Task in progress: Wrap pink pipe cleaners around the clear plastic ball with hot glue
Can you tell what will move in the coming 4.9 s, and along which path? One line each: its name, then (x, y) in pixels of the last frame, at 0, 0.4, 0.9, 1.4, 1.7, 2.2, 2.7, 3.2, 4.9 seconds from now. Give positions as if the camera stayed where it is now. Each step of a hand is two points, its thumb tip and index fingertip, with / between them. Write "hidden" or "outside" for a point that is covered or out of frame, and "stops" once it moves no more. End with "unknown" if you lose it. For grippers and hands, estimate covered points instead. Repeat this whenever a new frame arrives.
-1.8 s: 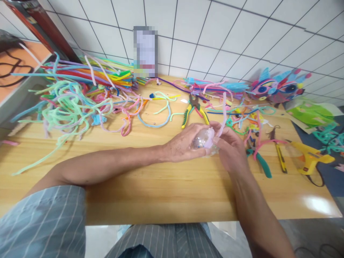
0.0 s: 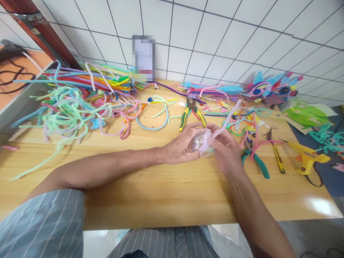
clear plastic ball with beads: (201, 143) (202, 142) (202, 142) (201, 142) (203, 142) (202, 142) (200, 142) (200, 143) (198, 134)
pale pink pipe cleaner: (216, 134) (215, 132) (215, 134) (214, 135) (215, 134) (212, 135) (205, 135) (204, 138) (203, 129)
yellow hot glue gun: (309, 156) (309, 156) (309, 156) (309, 156) (309, 156) (309, 156) (309, 156) hidden (241, 147)
left hand: (201, 156)/(210, 133) (208, 153)/(206, 133) (205, 154)/(206, 131) (209, 152)/(205, 131) (210, 152)/(206, 139) (208, 152)/(204, 133) (201, 151)/(199, 128) (201, 154)/(200, 130) (203, 146)/(198, 122)
right hand: (207, 139)/(209, 132) (204, 140)/(209, 137) (209, 137)/(211, 136) (205, 140)/(209, 137) (207, 139)/(211, 139) (206, 141)/(210, 140) (300, 146)/(283, 164) unknown

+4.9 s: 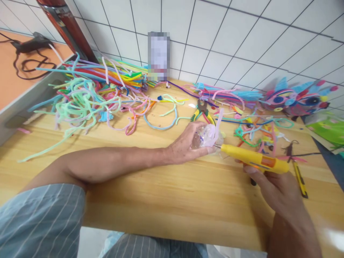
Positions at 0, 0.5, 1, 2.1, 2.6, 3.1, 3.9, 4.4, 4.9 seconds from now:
yellow hot glue gun: (256, 160) (257, 161) (258, 161) (256, 160) (257, 161) (258, 161) outside outside outside
right hand: (243, 166)/(240, 160) (244, 167)/(239, 161) (244, 166)/(239, 160) (243, 165)/(240, 162) (244, 167)/(240, 163) (245, 165)/(241, 164) (311, 159)/(302, 156) (335, 180)/(338, 182) outside

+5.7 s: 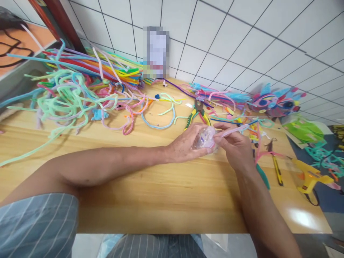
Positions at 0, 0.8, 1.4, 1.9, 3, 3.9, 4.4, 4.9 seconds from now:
clear plastic ball with beads: (206, 140) (206, 142) (207, 143) (207, 145) (208, 146) stops
pale pink pipe cleaner: (216, 136) (215, 135) (215, 136) (212, 139) (212, 142) stops
left hand: (211, 151)/(211, 130) (210, 155)/(213, 131) (210, 158)/(215, 128) (209, 158)/(215, 133) (210, 157)/(215, 134) (210, 159)/(217, 135) stops
right hand: (213, 137)/(213, 137) (212, 135)/(217, 133) (213, 138)/(216, 133) (215, 136)/(215, 137) (217, 138)/(218, 139) (216, 140)/(220, 144) (214, 139)/(217, 137) (216, 140)/(213, 129)

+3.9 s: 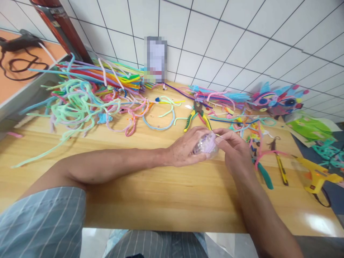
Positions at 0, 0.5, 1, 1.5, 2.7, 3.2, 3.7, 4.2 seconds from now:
clear plastic ball with beads: (206, 145) (206, 144) (207, 145) (210, 142) (209, 141) (208, 144) (208, 143) (200, 127)
pale pink pipe cleaner: (210, 141) (209, 142) (211, 143) (211, 139) (210, 139) (210, 142) (211, 143) (198, 139)
left hand: (208, 158)/(214, 134) (207, 159)/(214, 134) (208, 159)/(216, 133) (210, 156)/(213, 128) (208, 157)/(212, 129) (207, 159)/(214, 131) (207, 159)/(212, 133) (193, 117)/(210, 123)
right hand: (213, 139)/(218, 142) (212, 138)/(215, 136) (213, 138)/(211, 129) (208, 145)/(214, 128) (216, 140)/(219, 125) (215, 138)/(216, 130) (221, 137)/(224, 127) (239, 131)/(233, 127)

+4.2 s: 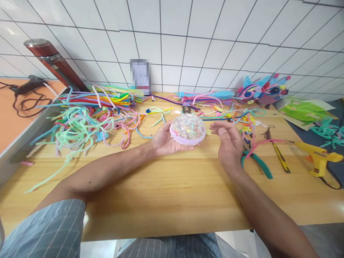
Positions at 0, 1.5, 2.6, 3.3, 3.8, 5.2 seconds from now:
clear plastic ball with beads: (188, 130) (190, 129) (194, 144) (193, 146) (195, 146) (193, 144)
pale pink pipe cleaner: (188, 140) (189, 136) (196, 143) (197, 145) (197, 145) (190, 145)
left hand: (178, 121)/(196, 124) (180, 120)/(193, 121) (199, 155)/(195, 133) (199, 157)/(197, 137) (198, 157)/(197, 137) (193, 145)/(191, 132)
right hand: (219, 127)/(215, 125) (245, 179)/(249, 165) (202, 152)/(205, 146) (201, 149)/(203, 148) (199, 149)/(203, 140) (196, 150)/(202, 134)

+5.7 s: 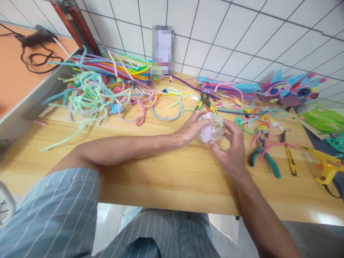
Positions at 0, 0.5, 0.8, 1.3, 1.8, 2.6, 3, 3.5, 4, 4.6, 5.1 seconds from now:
clear plastic ball with beads: (211, 128) (211, 129) (212, 128) (211, 129) (213, 134) stops
pale pink pipe cleaner: (207, 131) (207, 131) (208, 130) (207, 131) (216, 131) stops
left hand: (211, 120)/(209, 114) (212, 122)/(208, 116) (211, 114)/(215, 120) (210, 115)/(216, 121) (213, 141)/(218, 122) (215, 144)/(221, 125) (214, 146)/(220, 124) (213, 144)/(221, 125) (216, 145)/(222, 126) (217, 146)/(220, 126) (215, 144)/(220, 125)
right hand: (208, 142)/(222, 122) (208, 142)/(222, 123) (216, 138)/(225, 121) (213, 141)/(223, 124) (222, 137)/(227, 126) (217, 138)/(223, 127) stops

